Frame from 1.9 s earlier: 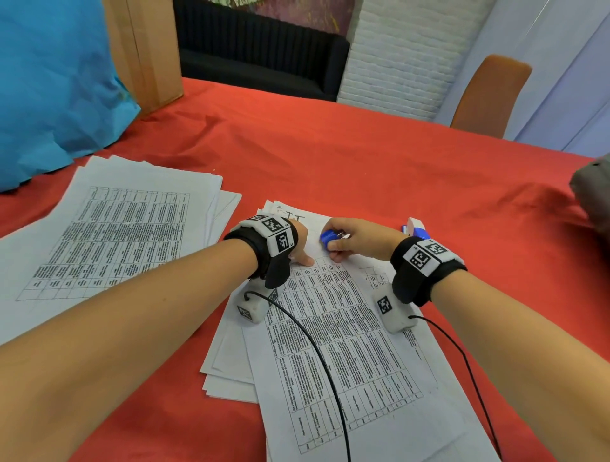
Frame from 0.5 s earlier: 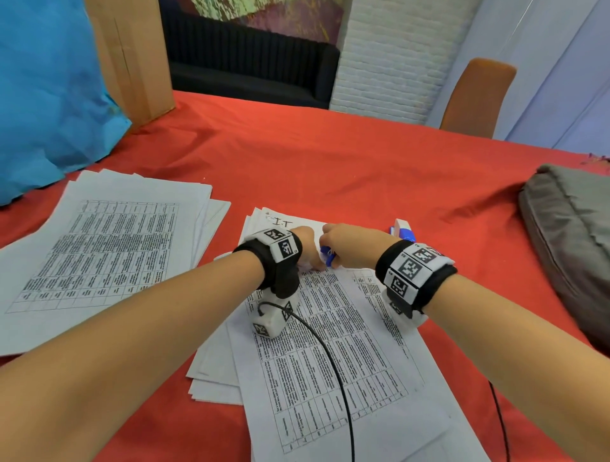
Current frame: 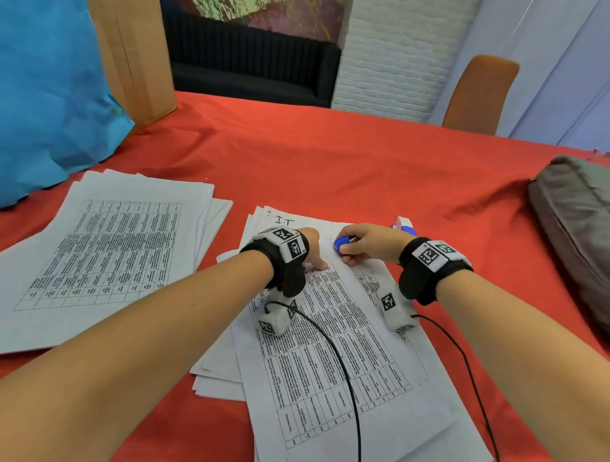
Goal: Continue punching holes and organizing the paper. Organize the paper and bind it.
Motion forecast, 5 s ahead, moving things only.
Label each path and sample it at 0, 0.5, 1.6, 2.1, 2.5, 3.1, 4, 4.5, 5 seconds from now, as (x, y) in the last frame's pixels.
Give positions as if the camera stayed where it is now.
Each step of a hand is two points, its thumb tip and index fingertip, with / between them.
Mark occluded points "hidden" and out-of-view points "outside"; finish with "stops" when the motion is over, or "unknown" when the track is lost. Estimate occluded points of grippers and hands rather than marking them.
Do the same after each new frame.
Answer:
blue staple remover: (343, 244) (339, 228) (262, 228) (284, 223) (326, 222) (339, 225) (402, 283) hidden hidden
set of printed sheets: (326, 351) (326, 351) (326, 351) (326, 351) (326, 351) (326, 351) (274, 273) (300, 213) (331, 166)
left hand: (329, 264)/(312, 248) (323, 229)/(320, 255) outside outside (230, 241)/(233, 229) (290, 246)/(272, 245) (234, 238)/(235, 232) (233, 145)/(242, 131) (262, 118)/(262, 112)
right hand: (342, 250)/(337, 248) (337, 234)/(333, 232) (274, 216)/(256, 224) (293, 208)/(280, 213) (338, 214)/(316, 214) (352, 219)/(329, 213) (400, 284)/(419, 277) (344, 170)/(352, 154) (364, 143)/(380, 132)

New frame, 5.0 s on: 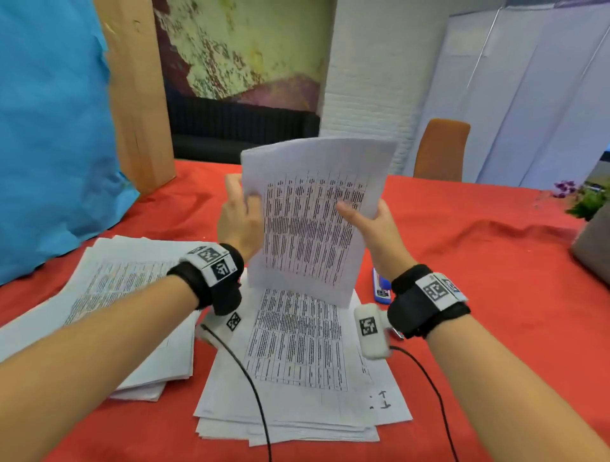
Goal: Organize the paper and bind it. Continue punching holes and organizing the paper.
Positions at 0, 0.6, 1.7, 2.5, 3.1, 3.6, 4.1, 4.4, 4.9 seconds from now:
blue and white stapler: (382, 287) (382, 287) (341, 213) (281, 237) (278, 235) (290, 237) (361, 272) (365, 280) (365, 280)
set of printed sheets: (310, 224) (323, 188) (289, 337) (263, 338) (263, 327) (263, 328) (235, 256) (133, 288) (109, 320)
left hand: (253, 192)/(253, 187) (258, 142)/(263, 146) (260, 288)/(269, 291) (275, 276)/(284, 281) (280, 266)/(287, 264) (271, 281)/(274, 284) (202, 216)/(205, 216) (129, 236)/(115, 236) (115, 255)/(108, 248)
right hand: (333, 205)/(347, 194) (348, 174)/(349, 163) (337, 221)/(339, 215) (285, 231)/(283, 239) (289, 233)/(284, 244) (319, 233)/(314, 238) (367, 273)/(380, 276) (372, 259)/(386, 264) (377, 300)/(400, 300)

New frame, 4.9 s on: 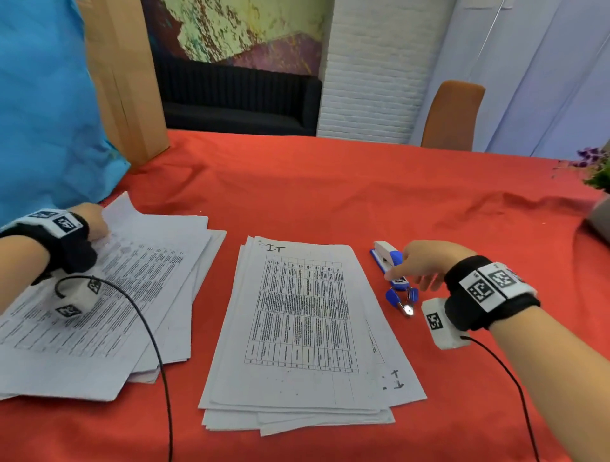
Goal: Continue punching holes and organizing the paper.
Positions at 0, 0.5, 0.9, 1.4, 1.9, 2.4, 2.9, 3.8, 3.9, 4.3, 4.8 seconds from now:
blue staple remover: (401, 300) (388, 287) (349, 261) (332, 273) (303, 270) (292, 276) (294, 274) (297, 252) (307, 239) (313, 275) (309, 280)
set of printed sheets marked IT: (303, 316) (303, 316) (311, 322) (298, 350) (310, 355) (312, 357) (316, 359) (313, 364) stops
left hand: (105, 231)/(97, 223) (271, 253)/(259, 252) (282, 260)/(266, 258) (284, 265)/(276, 250) (265, 280)/(276, 281) (264, 274)/(272, 280) (278, 285)/(278, 276) (291, 255)/(298, 247) (280, 252)/(292, 250) (301, 282)/(293, 277) (308, 287)/(292, 285)
right hand: (385, 277)/(409, 277) (376, 288)/(393, 287) (340, 266)/(346, 258) (323, 281)/(322, 273) (302, 285)/(298, 264) (297, 279)/(296, 273) (289, 284)/(291, 275) (299, 257)/(293, 244) (305, 253)/(305, 235) (318, 281)/(311, 271) (312, 276)/(310, 271)

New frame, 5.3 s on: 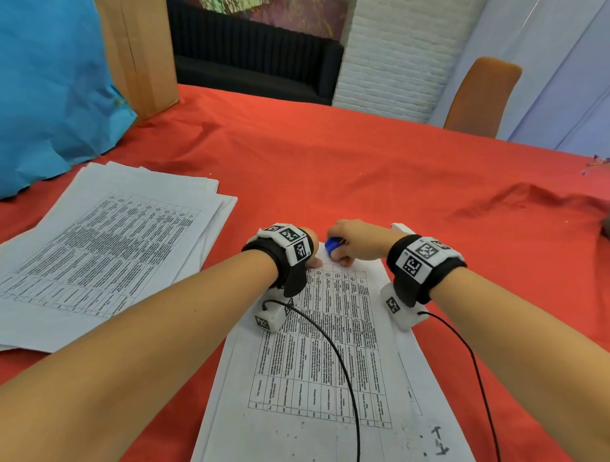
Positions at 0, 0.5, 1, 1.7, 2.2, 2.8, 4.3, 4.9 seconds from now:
blue staple remover: (334, 246) (361, 235) (332, 227) (347, 253) (352, 249) (357, 244) (292, 261) (341, 255)
left hand: (321, 262)/(300, 253) (320, 261)/(296, 257) (323, 232)/(332, 225) (336, 265)/(326, 253) (348, 268)/(327, 254) (345, 267)/(323, 256) outside outside
right hand: (334, 254)/(332, 249) (354, 238)/(351, 237) (330, 238)/(331, 220) (351, 262)/(346, 250) (356, 257)/(347, 246) (354, 249)/(354, 246) (301, 241)/(295, 246) (345, 231)/(341, 241)

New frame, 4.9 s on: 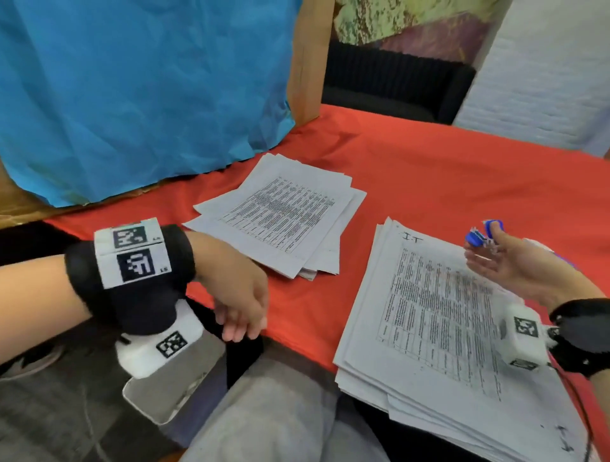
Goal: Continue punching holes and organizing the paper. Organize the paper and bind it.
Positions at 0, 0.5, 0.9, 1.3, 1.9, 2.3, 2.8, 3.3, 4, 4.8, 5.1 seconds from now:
blue staple remover: (483, 236) (597, 321) stops
blue and white stapler: (553, 253) (553, 253) (553, 253) (553, 253) (553, 253) (553, 253) (553, 253) (563, 177) (543, 135) (539, 209) (534, 257)
set of printed sheets marked IT: (443, 319) (443, 319) (436, 320) (470, 197) (490, 147) (509, 117) (468, 166) (426, 269) (437, 268) (417, 254) (402, 217)
left hand: (264, 323)/(257, 334) (400, 246)/(377, 234) (413, 258)/(386, 248) (436, 141)/(449, 124) (452, 83)/(446, 83) (455, 62)/(441, 72) (422, 90)/(421, 106) (423, 192)/(421, 201) (446, 187)/(445, 199) (396, 194)/(405, 177) (372, 171)/(377, 151)
right hand: (487, 220)/(472, 237) (557, 291)/(594, 295) (482, 291)/(501, 297) (521, 211)/(514, 198) (519, 128)/(528, 118) (546, 98)/(556, 84) (555, 137)/(539, 171) (543, 189)/(569, 184) (505, 145)/(514, 145) (514, 194)/(517, 214) (499, 202)/(513, 223)

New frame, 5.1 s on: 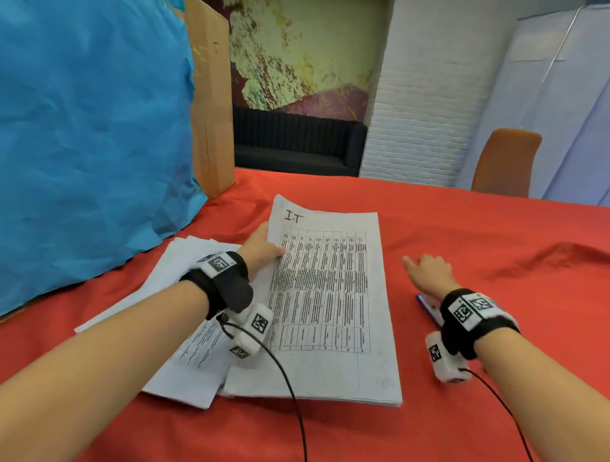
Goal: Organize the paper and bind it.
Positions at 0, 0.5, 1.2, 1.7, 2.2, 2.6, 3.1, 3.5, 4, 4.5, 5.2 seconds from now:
blue and white stapler: (429, 307) (429, 307) (429, 307) (429, 307) (429, 307) (429, 307) (429, 307) (429, 307) (429, 307) (429, 307) (404, 295)
set of printed sheets marked IT: (321, 291) (210, 281) (204, 307) (198, 298) (294, 302) (304, 257) (321, 179) (340, 89) hidden hidden hidden
stack of printed papers: (191, 357) (191, 357) (191, 357) (193, 326) (295, 331) (322, 307) (334, 268) (366, 149) (373, 186) (371, 208) (343, 314)
single printed sheet: hidden hidden hidden hidden (396, 175) (330, 298) (331, 280) (347, 202) (349, 223) (349, 225) (328, 314)
left hand: (283, 252)/(284, 229) (171, 262)/(171, 255) (173, 299)/(166, 281) (164, 273)/(173, 264) (254, 281)/(256, 278) (276, 252)/(287, 266) (289, 247)/(287, 230) (295, 150)/(294, 141) (304, 161)/(304, 145) (308, 213)/(308, 213) (291, 289)/(288, 291)
right hand: (402, 258)/(417, 273) (248, 279)/(247, 277) (275, 285)/(271, 282) (267, 293)/(259, 285) (440, 162)/(444, 154) (370, 273)/(364, 275) (361, 243)/(362, 251) (388, 157)/(396, 143) (376, 182)/(380, 174) (364, 248)/(368, 241) (414, 297)/(415, 302)

